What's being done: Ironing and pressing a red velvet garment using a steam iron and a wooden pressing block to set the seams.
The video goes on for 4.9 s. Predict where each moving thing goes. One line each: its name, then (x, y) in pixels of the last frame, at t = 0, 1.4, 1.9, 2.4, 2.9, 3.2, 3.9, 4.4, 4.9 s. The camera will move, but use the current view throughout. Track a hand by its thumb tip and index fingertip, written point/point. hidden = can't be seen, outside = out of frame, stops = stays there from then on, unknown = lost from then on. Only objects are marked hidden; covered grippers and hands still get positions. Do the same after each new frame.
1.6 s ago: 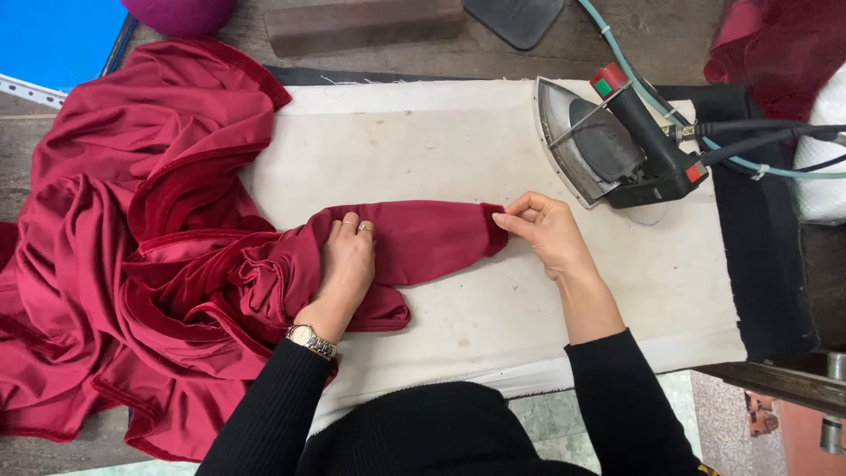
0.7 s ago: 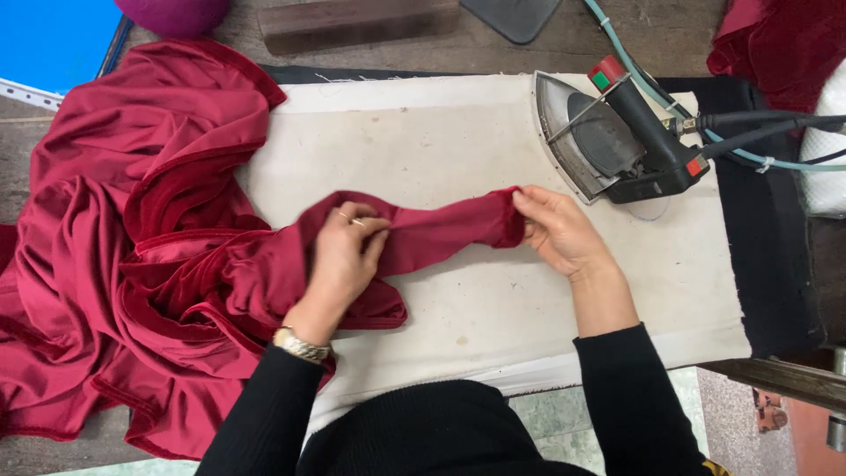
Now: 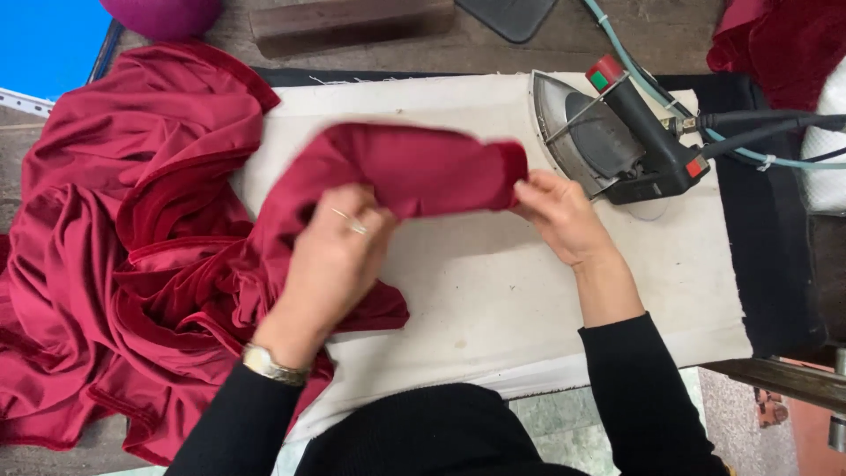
steam iron with black handle: (615, 139) (615, 139) (615, 139) (612, 139) (580, 207) (554, 206) (607, 157) (619, 153) (619, 153)
left hand: (381, 223)/(385, 224) (457, 259)/(475, 205) (452, 258)/(479, 208) (452, 245)/(479, 202) (434, 207)/(457, 176) (436, 206)/(449, 189) (417, 272)/(413, 231) (367, 252)/(365, 238) (359, 214)/(343, 213)
right hand: (516, 183)/(510, 187) (490, 212)/(495, 203) (562, 166)/(575, 154) (594, 90)/(609, 114) (556, 204)/(596, 208) (527, 212)/(571, 211) (579, 116)/(614, 144) (490, 235)/(488, 204) (503, 181)/(504, 172)

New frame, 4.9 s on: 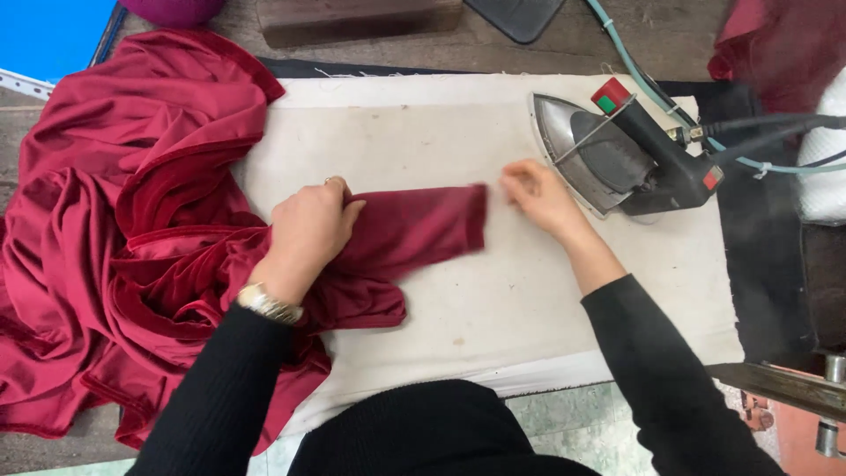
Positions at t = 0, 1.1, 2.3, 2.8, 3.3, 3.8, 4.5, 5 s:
red velvet garment: (190, 238) (188, 239) (183, 239) (185, 243) (177, 241) (163, 247) (165, 265) (195, 251)
steam iron with black handle: (620, 155) (620, 155) (559, 207) (553, 230) (593, 116) (583, 86) stops
left hand: (359, 207)/(343, 206) (469, 227)/(475, 199) (401, 240)/(416, 221) (396, 247)/(408, 221) (403, 247)/(410, 220) (310, 286)/(343, 260) (247, 295)/(235, 256) (262, 244)/(286, 217)
right hand: (502, 180)/(503, 171) (475, 248)/(489, 228) (525, 186)/(579, 201) (520, 231)/(559, 233) (556, 67)/(595, 103) (575, 49)/(584, 49) (528, 181)/(535, 170) (719, 231)/(733, 219)

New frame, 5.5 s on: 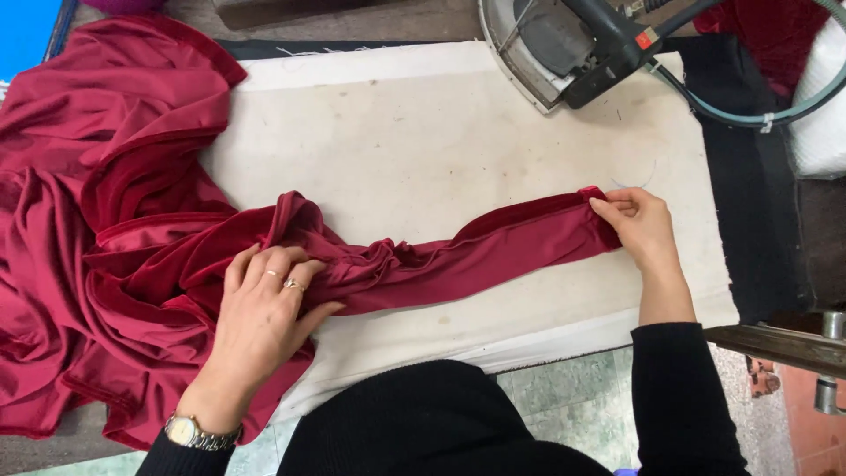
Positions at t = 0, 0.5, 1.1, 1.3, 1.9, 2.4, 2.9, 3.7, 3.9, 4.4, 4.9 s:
red velvet garment: (161, 233) (172, 228) (168, 229) (173, 225) (182, 226) (181, 226) (165, 226) (151, 231) (147, 234) (145, 236) (152, 233)
left hand: (340, 302)/(317, 262) (264, 302)/(259, 283) (393, 247)/(360, 236) (378, 245)/(369, 236) (345, 246)/(343, 244) (348, 251)/(350, 249) (346, 247)/(344, 247) (346, 247)/(343, 250) (346, 246)/(344, 246) (348, 292)/(315, 261) (269, 257)/(274, 244)
right hand: (593, 201)/(601, 199) (624, 232)/(633, 220) (577, 215)/(570, 208) (643, 202)/(621, 203) (680, 211)/(643, 199) (670, 210)/(641, 199) (668, 213)/(642, 197) (672, 220)/(645, 202) (672, 214)/(649, 196) (609, 198)/(606, 176) (614, 200)/(607, 178)

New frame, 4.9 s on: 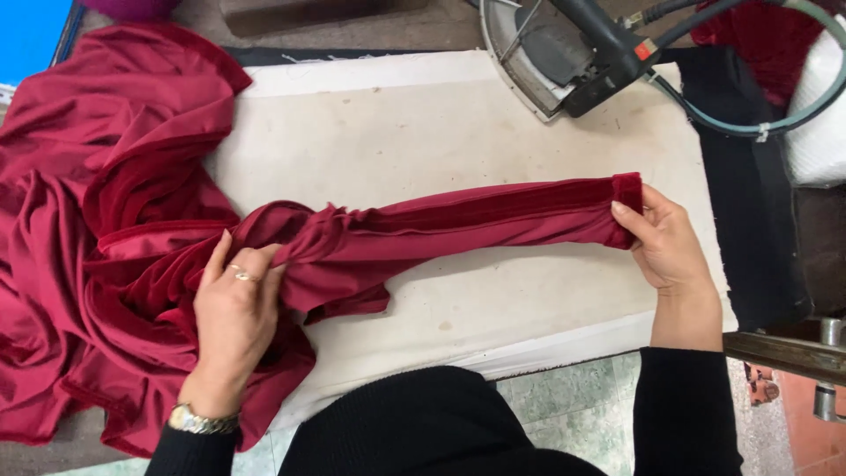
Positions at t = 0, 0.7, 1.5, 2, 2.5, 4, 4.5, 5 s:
red velvet garment: (164, 238) (165, 232) (185, 219) (163, 218) (177, 143) (197, 217) stops
left hand: (275, 263)/(280, 250) (296, 250)/(287, 238) (367, 264)/(343, 227) (201, 281)/(223, 226) unknown
right hand: (615, 207)/(609, 186) (625, 192)/(611, 176) (597, 211)/(592, 201) (620, 179)/(615, 176) (621, 161)/(613, 159) (594, 186)/(593, 190) (588, 186)/(588, 185) (588, 203)/(588, 201)

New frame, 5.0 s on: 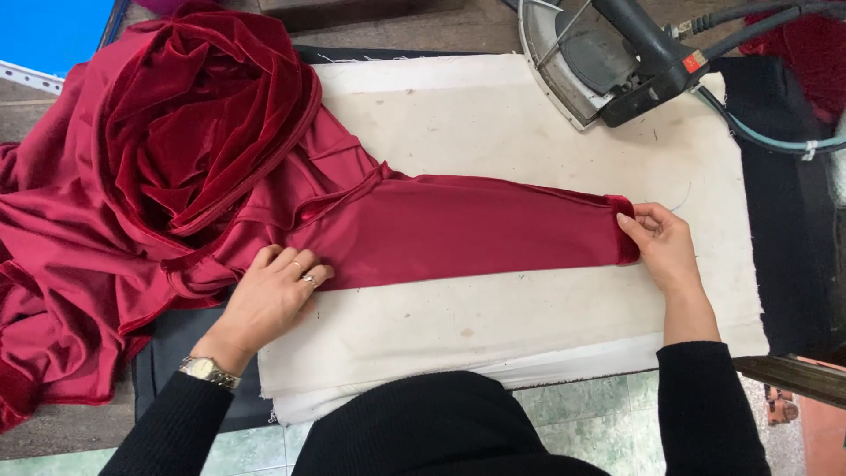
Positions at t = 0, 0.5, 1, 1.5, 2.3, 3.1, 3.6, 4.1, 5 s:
red velvet garment: (233, 218) (227, 221) (229, 223) (191, 184) (210, 177) (241, 204) (241, 192) (231, 195) (190, 188)
steam iron with black handle: (604, 62) (604, 62) (604, 62) (604, 62) (604, 62) (604, 62) (604, 62) (608, 56) (447, 198)
left hand: (312, 291)/(325, 272) (376, 296)/(385, 260) (275, 269)/(282, 257) (260, 217)/(265, 207) (290, 234)/(295, 219) (408, 249)/(419, 216) (368, 263)/(384, 222) (277, 284)/(280, 258) (268, 244)/(247, 236)
right hand: (621, 217)/(621, 215) (566, 215)/(574, 196) (589, 255)/(577, 233) (645, 197)/(635, 189) (667, 210)/(652, 190) (481, 240)/(473, 213) (562, 211)/(566, 190) (596, 6)/(616, 4) (389, 217)/(440, 205)

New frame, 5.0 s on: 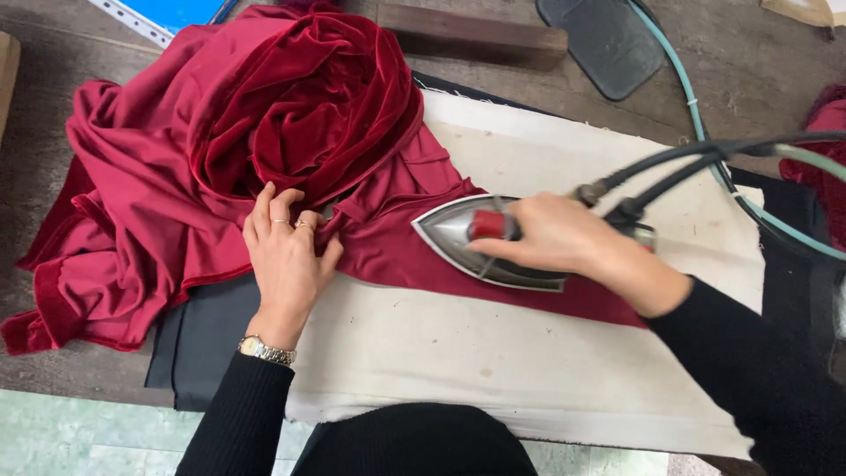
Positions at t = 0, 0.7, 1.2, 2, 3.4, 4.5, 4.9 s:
red velvet garment: (284, 172) (288, 174) (285, 196) (282, 201) (334, 222) (322, 221) (304, 207)
steam iron with black handle: (518, 243) (693, 278) (628, 145) (618, 127) stops
left hand: (333, 240)/(318, 228) (333, 241)/(316, 230) (336, 276)/(309, 246) (255, 261)/(256, 238) (555, 286)/(547, 264) (536, 283)/(533, 259) (524, 286)/(520, 267)
right hand: (473, 250)/(516, 249) (669, 255)/(701, 275) (609, 88)/(647, 126) (591, 215)/(593, 201) (684, 364)/(696, 358) (647, 388)/(674, 390) (687, 346)/(708, 334)

